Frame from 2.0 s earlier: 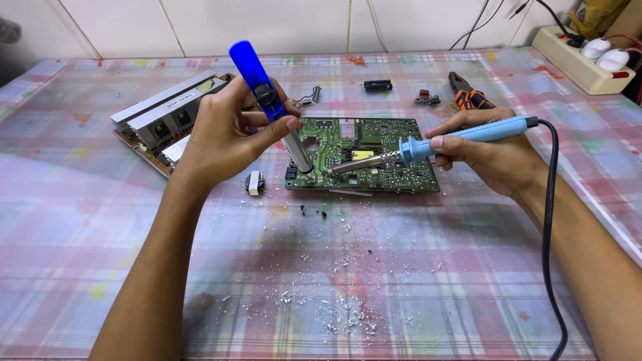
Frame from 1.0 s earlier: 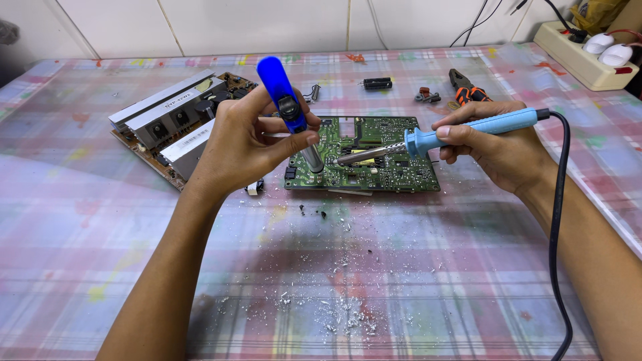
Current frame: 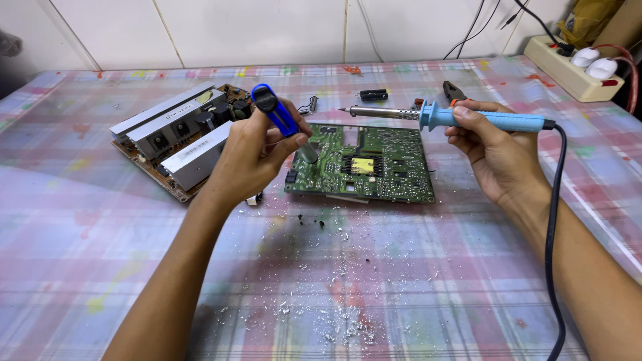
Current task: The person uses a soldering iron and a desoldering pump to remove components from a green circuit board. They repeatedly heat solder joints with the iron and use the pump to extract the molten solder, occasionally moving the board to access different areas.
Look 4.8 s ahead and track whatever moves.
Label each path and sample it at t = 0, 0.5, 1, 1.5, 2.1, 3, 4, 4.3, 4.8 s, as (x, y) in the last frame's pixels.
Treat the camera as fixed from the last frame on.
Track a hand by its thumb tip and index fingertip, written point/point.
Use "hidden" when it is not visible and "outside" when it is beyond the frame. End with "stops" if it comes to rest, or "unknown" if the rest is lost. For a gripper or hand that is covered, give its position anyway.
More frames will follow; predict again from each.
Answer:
light blue soldering iron: (447, 116) (445, 119) (411, 139) (408, 158) (427, 131) (425, 144) stops
blue and silver desoldering pump: (288, 128) (292, 127) (287, 128) (280, 130) (281, 125) (272, 116) (219, 102) (208, 107) (191, 111)
left hand: (304, 136)/(298, 118) (306, 135)/(301, 117) (302, 135)/(296, 119) (295, 142)/(291, 123) (295, 132)/(289, 115) (289, 121)/(277, 103) (228, 89)/(227, 71) (172, 77)/(228, 113) (167, 83)/(150, 79)
right hand: (457, 112)/(461, 107) (454, 115)/(461, 110) (418, 132)/(419, 129) (414, 150)/(415, 147) (430, 127)/(433, 120) (427, 129)/(429, 132) (428, 133)/(431, 138) (427, 127)/(429, 131) (427, 128)/(429, 130)

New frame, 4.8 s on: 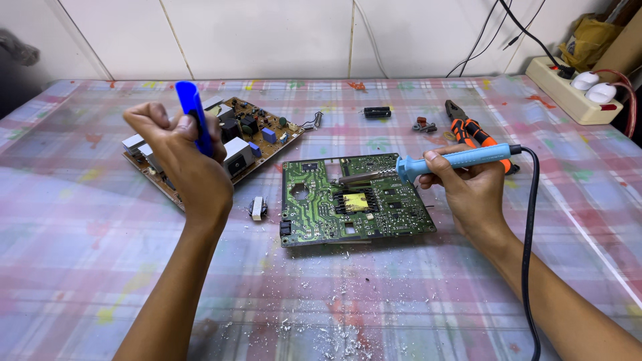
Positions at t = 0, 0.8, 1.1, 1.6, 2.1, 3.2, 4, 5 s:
light blue soldering iron: (423, 166) (427, 166) (424, 166) (422, 168) (381, 135) (440, 155) (426, 181) (417, 183)
blue and silver desoldering pump: (203, 138) (266, 125) (280, 132) (284, 135) (261, 126) (290, 140) (240, 118) (266, 150)
left hand: (181, 113)/(165, 110) (290, 128)/(249, 87) (296, 136)/(260, 104) (297, 142)/(268, 109) (274, 130)/(245, 102) (301, 146)/(278, 115) (253, 120)/(219, 95) (278, 151)/(259, 127)
right hand: (426, 153)/(429, 155) (430, 152)/(432, 153) (428, 153)/(430, 154) (423, 154)/(427, 156) (370, 128)/(371, 130) (448, 142)/(448, 146) (431, 160)/(432, 166) (427, 165)/(425, 175)

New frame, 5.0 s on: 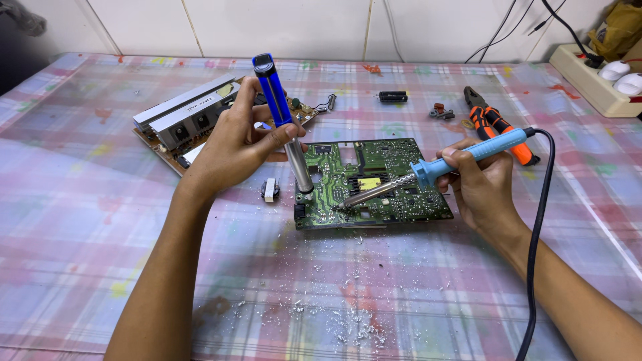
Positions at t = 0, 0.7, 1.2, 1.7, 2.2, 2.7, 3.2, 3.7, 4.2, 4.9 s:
blue and silver desoldering pump: (285, 126) (285, 129) (285, 130) (284, 129) (284, 129) (286, 130) (286, 129) (252, 110) (236, 103) (253, 99)
left hand: (297, 129)/(278, 103) (297, 130)/(281, 103) (298, 132)/(280, 102) (298, 133)/(280, 99) (299, 135)/(279, 100) (301, 135)/(281, 106) (298, 133)/(282, 102) (274, 99)/(267, 85) (238, 63)/(242, 131) (268, 86)/(256, 77)
right hand: (447, 151)/(444, 161) (445, 159)/(444, 158) (442, 159)/(445, 167) (444, 159)/(445, 164) (445, 157)/(444, 163) (439, 148)/(438, 157) (438, 144)/(437, 155) (435, 142)/(433, 157) (430, 144)/(434, 157) (442, 142)/(439, 154)

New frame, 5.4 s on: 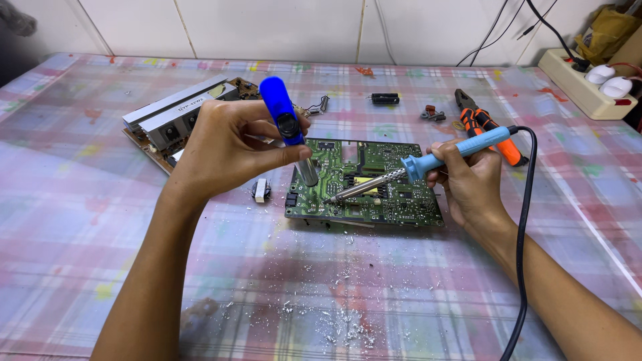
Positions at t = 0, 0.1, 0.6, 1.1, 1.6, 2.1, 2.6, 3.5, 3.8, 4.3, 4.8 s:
light blue soldering iron: (424, 163) (424, 164) (425, 163) (426, 168) (425, 166) (423, 167) (430, 163) (424, 165) (424, 164) (425, 166) (459, 138)
blue and silver desoldering pump: (293, 138) (294, 145) (291, 148) (290, 150) (282, 143) (285, 144) (291, 146) (275, 141) (276, 140) (277, 142) (273, 137)
left hand: (308, 154)/(305, 127) (309, 164)/(304, 142) (307, 166)/(300, 147) (304, 168)/(299, 150) (295, 159)/(294, 139) (297, 160)/(297, 140) (304, 164)/(303, 145) (290, 154)/(286, 136) (290, 155)/(287, 137) (289, 155)/(287, 140) (283, 150)/(286, 128)
right hand: (435, 144)/(436, 155) (435, 144)/(436, 155) (437, 145)/(442, 156) (434, 153)/(433, 159) (436, 157)/(434, 158) (435, 158)/(435, 157) (443, 148)/(439, 153) (437, 147)/(436, 156) (436, 148)/(435, 155) (436, 153)/(436, 155) (476, 125)/(476, 130)

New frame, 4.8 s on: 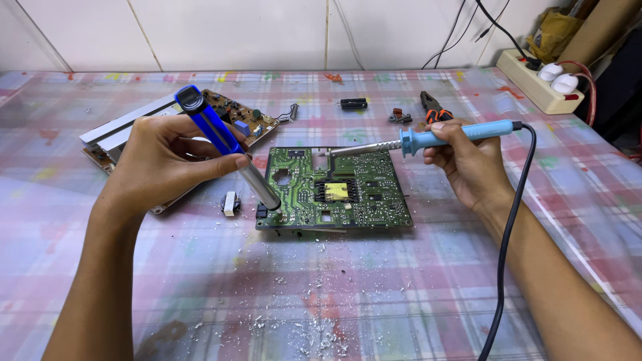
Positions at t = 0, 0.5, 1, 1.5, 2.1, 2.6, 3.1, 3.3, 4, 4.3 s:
light blue soldering iron: (421, 139) (431, 134) (426, 137) (428, 137) (445, 126) (432, 138) (447, 129) (445, 130) (428, 140) (416, 147)
blue and silver desoldering pump: (232, 150) (244, 142) (247, 145) (247, 145) (262, 138) (284, 153) (298, 152) (306, 162) (280, 152) (257, 146)
green circuit board: (334, 188) (336, 187) (334, 189) (334, 189) (328, 192) (330, 191) (330, 191) (330, 191) (331, 209) (331, 210)
left hand: (243, 163)/(245, 140) (254, 157)/(252, 135) (259, 158)/(256, 142) (257, 156)/(250, 143) (274, 153)/(267, 128) (290, 164)/(294, 147) (309, 164)/(311, 147) (314, 172)/(317, 155) (284, 170)/(291, 150) (260, 158)/(266, 146)
right hand: (436, 126)/(436, 130) (432, 120)/(431, 124) (426, 124)/(424, 130) (428, 122)/(426, 129) (447, 109)/(450, 120) (434, 117)/(436, 127) (450, 110)/(450, 120) (447, 111)/(447, 121) (428, 122)/(427, 133) (416, 130)/(414, 135)

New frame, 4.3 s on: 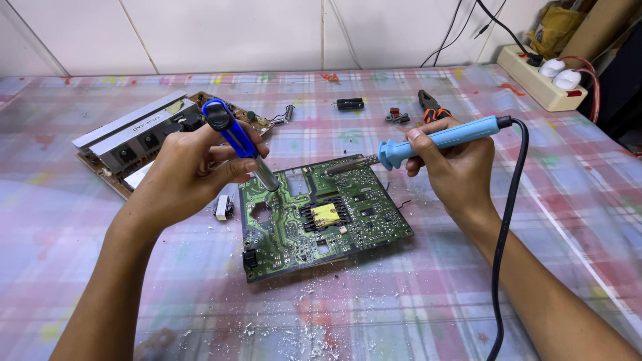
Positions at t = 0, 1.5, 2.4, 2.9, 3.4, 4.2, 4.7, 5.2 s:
light blue soldering iron: (411, 148) (410, 148) (435, 130) (430, 132) (454, 121) (449, 122) (454, 121) (446, 123)
blue and silver desoldering pump: (247, 149) (251, 152) (319, 193) (315, 192) (304, 169) (311, 161) (312, 216) (298, 216)
green circuit board: (323, 214) (316, 206) (315, 208) (314, 206) (315, 207) (315, 208) (315, 208) (304, 209)
left hand: (249, 161)/(256, 149) (260, 162)/(262, 151) (332, 208)/(337, 194) (327, 209)/(333, 196) (284, 179)/(315, 163) (315, 166)/(319, 156) (346, 234)/(350, 245) (340, 262)/(349, 234)
right hand: (411, 131)/(409, 136) (411, 130)/(410, 139) (437, 112)/(440, 125) (433, 113)/(434, 127) (457, 101)/(457, 116) (452, 103)/(452, 116) (457, 102)/(458, 113) (451, 105)/(452, 116)

